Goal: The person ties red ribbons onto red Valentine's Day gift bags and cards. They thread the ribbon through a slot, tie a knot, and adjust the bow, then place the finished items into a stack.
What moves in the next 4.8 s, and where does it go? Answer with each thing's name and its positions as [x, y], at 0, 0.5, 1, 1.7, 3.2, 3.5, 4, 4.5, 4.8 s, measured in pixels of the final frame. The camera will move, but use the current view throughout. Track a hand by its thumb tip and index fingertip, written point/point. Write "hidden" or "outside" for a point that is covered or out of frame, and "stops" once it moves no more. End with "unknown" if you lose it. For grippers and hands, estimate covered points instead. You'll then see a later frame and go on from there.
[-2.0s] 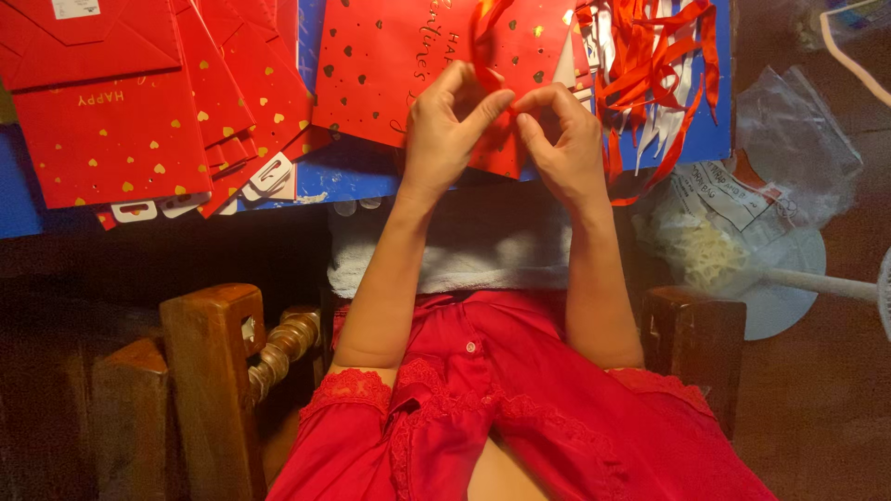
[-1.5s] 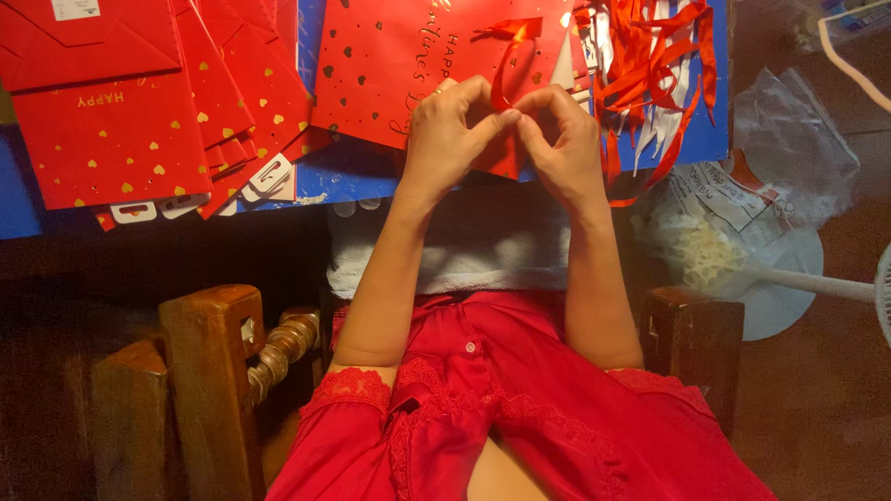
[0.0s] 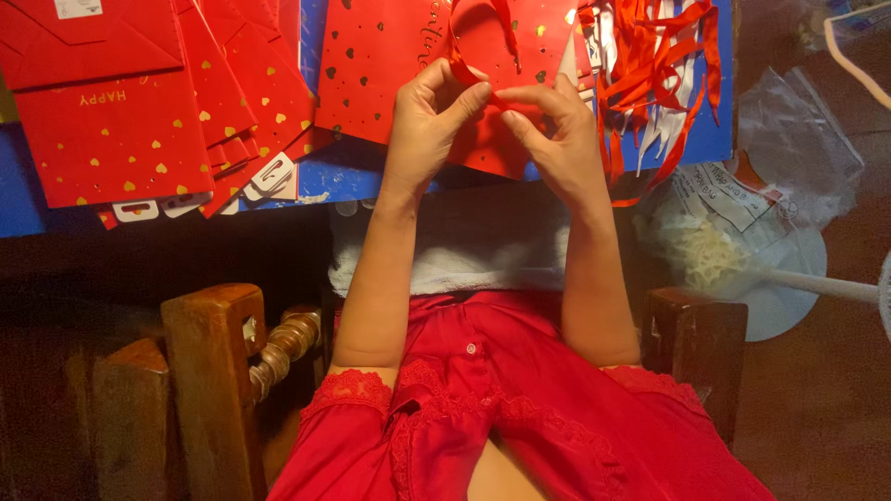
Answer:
red Valentine's Day gift bag with gold hearts: [443, 67] [442, 68] [444, 66] [443, 65] [448, 66] [449, 65] [453, 67] [456, 85] [453, 86]
red satin ribbon: [459, 35] [458, 41] [468, 45] [519, 41] [505, 44] [499, 43] [454, 57] [383, 78] [390, 97]
left hand: [486, 86]/[483, 85] [482, 78]/[480, 84] [490, 85]/[492, 78] [524, 110]/[511, 103] [507, 104]/[503, 97] [508, 102]/[500, 100] [445, 64]/[444, 58] [263, 24]/[282, 8] [195, 22]/outside
right hand: [505, 120]/[506, 96] [516, 125]/[514, 103] [519, 117]/[524, 112] [536, 96]/[545, 65] [526, 124]/[527, 118] [525, 125]/[530, 120] [537, 102]/[537, 101] [548, 119]/[548, 114] [545, 118]/[545, 115]

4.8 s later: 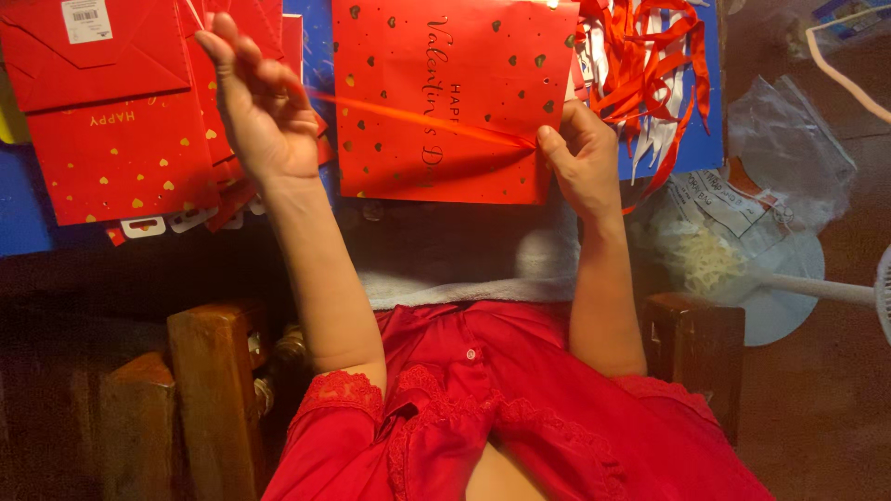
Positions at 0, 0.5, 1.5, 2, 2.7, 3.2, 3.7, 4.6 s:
red satin ribbon: [390, 111] [483, 146] [501, 145] [503, 143] [481, 147] [480, 148] [485, 148] [490, 137]
left hand: [200, 44]/[219, 13] [487, 65]/[494, 89] [518, 70]/[502, 86] [516, 69]/[501, 89] [501, 58]/[492, 88] [504, 66]/[500, 98] [513, 78]/[503, 106] [508, 90]/[508, 105]
right hand: [541, 129]/[541, 126] [539, 120]/[536, 106] [538, 95]/[536, 66] [533, 84]/[532, 65] [543, 82]/[538, 86] [550, 80]/[547, 85] [573, 70]/[563, 78] [642, 80]/[634, 74]

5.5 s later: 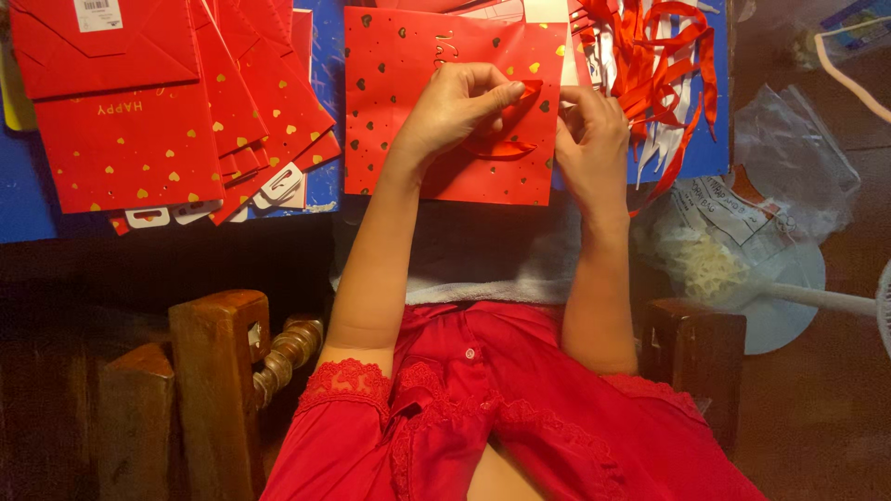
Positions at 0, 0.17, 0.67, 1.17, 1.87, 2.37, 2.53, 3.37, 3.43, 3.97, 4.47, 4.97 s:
red satin ribbon: [497, 138] [497, 138] [487, 142] [490, 141] [494, 139] [502, 134] [503, 133] [509, 132] [510, 132] [512, 130] [528, 119] [528, 118]
left hand: [519, 85]/[510, 106] [518, 86]/[509, 107] [520, 88]/[509, 111] [516, 87]/[510, 110] [516, 90]/[510, 112] [513, 100]/[516, 93] [516, 101]/[519, 91] stops
right hand: [549, 114]/[558, 95] [552, 108]/[559, 104] [591, 91]/[594, 95] [611, 88]/[613, 96] [571, 97]/[573, 101] [607, 89]/[611, 94] [592, 91]/[602, 85] [577, 92]/[575, 95] [583, 93]/[580, 97] [555, 96]/[560, 77] [575, 91]/[576, 90] [564, 92]/[566, 89]

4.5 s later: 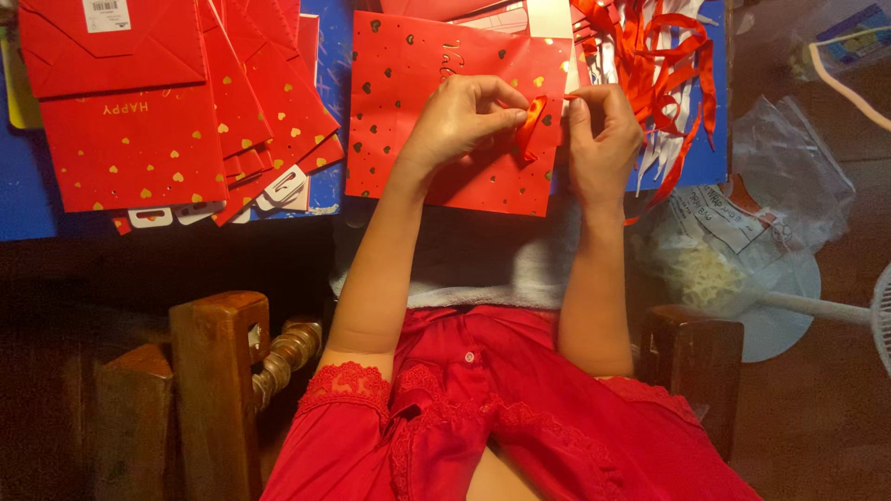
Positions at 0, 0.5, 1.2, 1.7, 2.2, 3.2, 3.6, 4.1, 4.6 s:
red Valentine's Day gift bag with gold hearts: [455, 114] [455, 115] [455, 113] [454, 110] [451, 107] [448, 95] [441, 89] [456, 104] [626, 64]
red satin ribbon: [529, 125] [529, 125] [540, 115] [546, 113] [557, 79] [532, 85] [522, 71] [540, 124] hidden
left hand: [522, 113]/[522, 109] [520, 112]/[520, 108] [541, 123]/[518, 100] [559, 149]/[528, 87] [527, 125]/[518, 108] [503, 127]/[496, 139] [497, 119]/[488, 125] [545, 177]/[531, 145] [556, 159]/[546, 141]
right hand: [575, 98]/[577, 98] [565, 100]/[567, 96] [587, 94]/[585, 102] [600, 111]/[601, 91] [624, 105]/[643, 57] [507, 160]/[505, 138] [579, 121]/[579, 91] [541, 131]/[537, 111] [678, 108]/[700, 89]

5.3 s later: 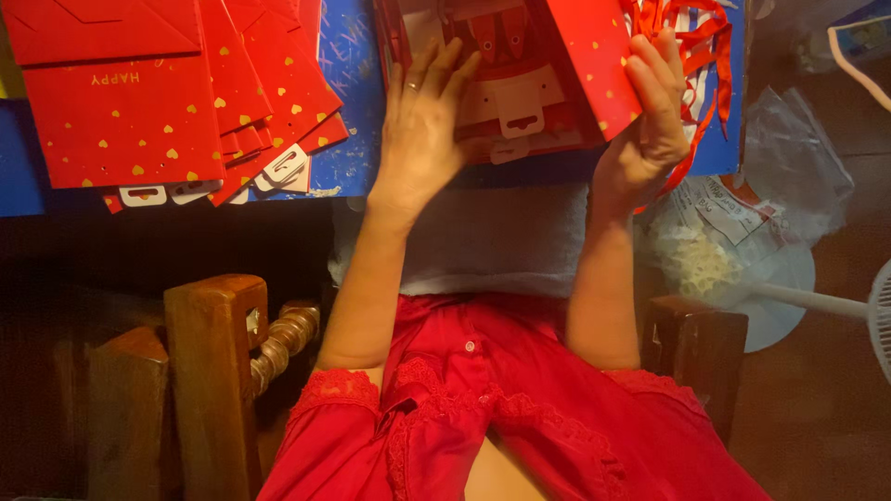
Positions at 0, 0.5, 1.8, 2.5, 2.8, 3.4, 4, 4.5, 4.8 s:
red Valentine's Day gift bag with gold hearts: [601, 49] [656, 53] [646, 49] [646, 48] [651, 49] [662, 45] [661, 38] [681, 38] [681, 48]
stack of red and white printed gift bags: [487, 56] [495, 30] [473, 21] [462, 22] [460, 23] [478, 29] [486, 30] [490, 29] [482, 34]
left hand: [480, 140]/[475, 52] [484, 87]/[474, 66] [459, 80]/[478, 64] [447, 92]/[476, 49] [453, 90]/[471, 75] [466, 108]/[489, 76] [468, 124]/[496, 103] [484, 114]/[492, 98] [486, 107]/[488, 93]
right hand: [619, 92]/[627, 61] [655, 88]/[664, 67] [649, 85]/[662, 60] [646, 82]/[653, 62] [648, 83]/[666, 56] [654, 78]/[671, 47] [633, 78]/[650, 48] [683, 77]/[686, 42] [696, 78]/[683, 38]

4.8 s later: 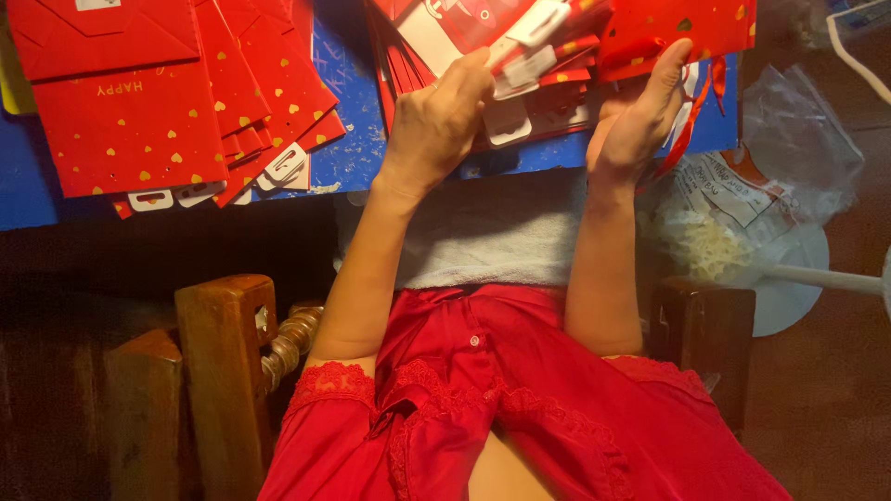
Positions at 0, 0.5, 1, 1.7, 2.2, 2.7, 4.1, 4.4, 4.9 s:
red Valentine's Day gift bag with gold hearts: [675, 28] [662, 36] [676, 36] [674, 36] [575, 32] [507, 9] stops
stack of red and white printed gift bags: [473, 25] [464, 30] [460, 29] [455, 24] [320, 41] [289, 45] [296, 46] [296, 40] [287, 29]
left hand: [481, 98]/[483, 85] [479, 101]/[487, 73] [482, 121]/[491, 57] [457, 76]/[486, 40] [337, 49]/[331, 14] [296, 117]/[309, 99] [396, 108]/[364, 65] [395, 104]/[375, 77] [367, 104]/[368, 83]
right hand: [691, 56]/[677, 18] [665, 60]/[630, 31] [683, 58]/[671, 32] [671, 55]/[639, 55] [592, 79]/[601, 35] [497, 108]/[461, 54] [472, 106]/[456, 76] [503, 78]/[495, 51] [488, 97]/[482, 74]

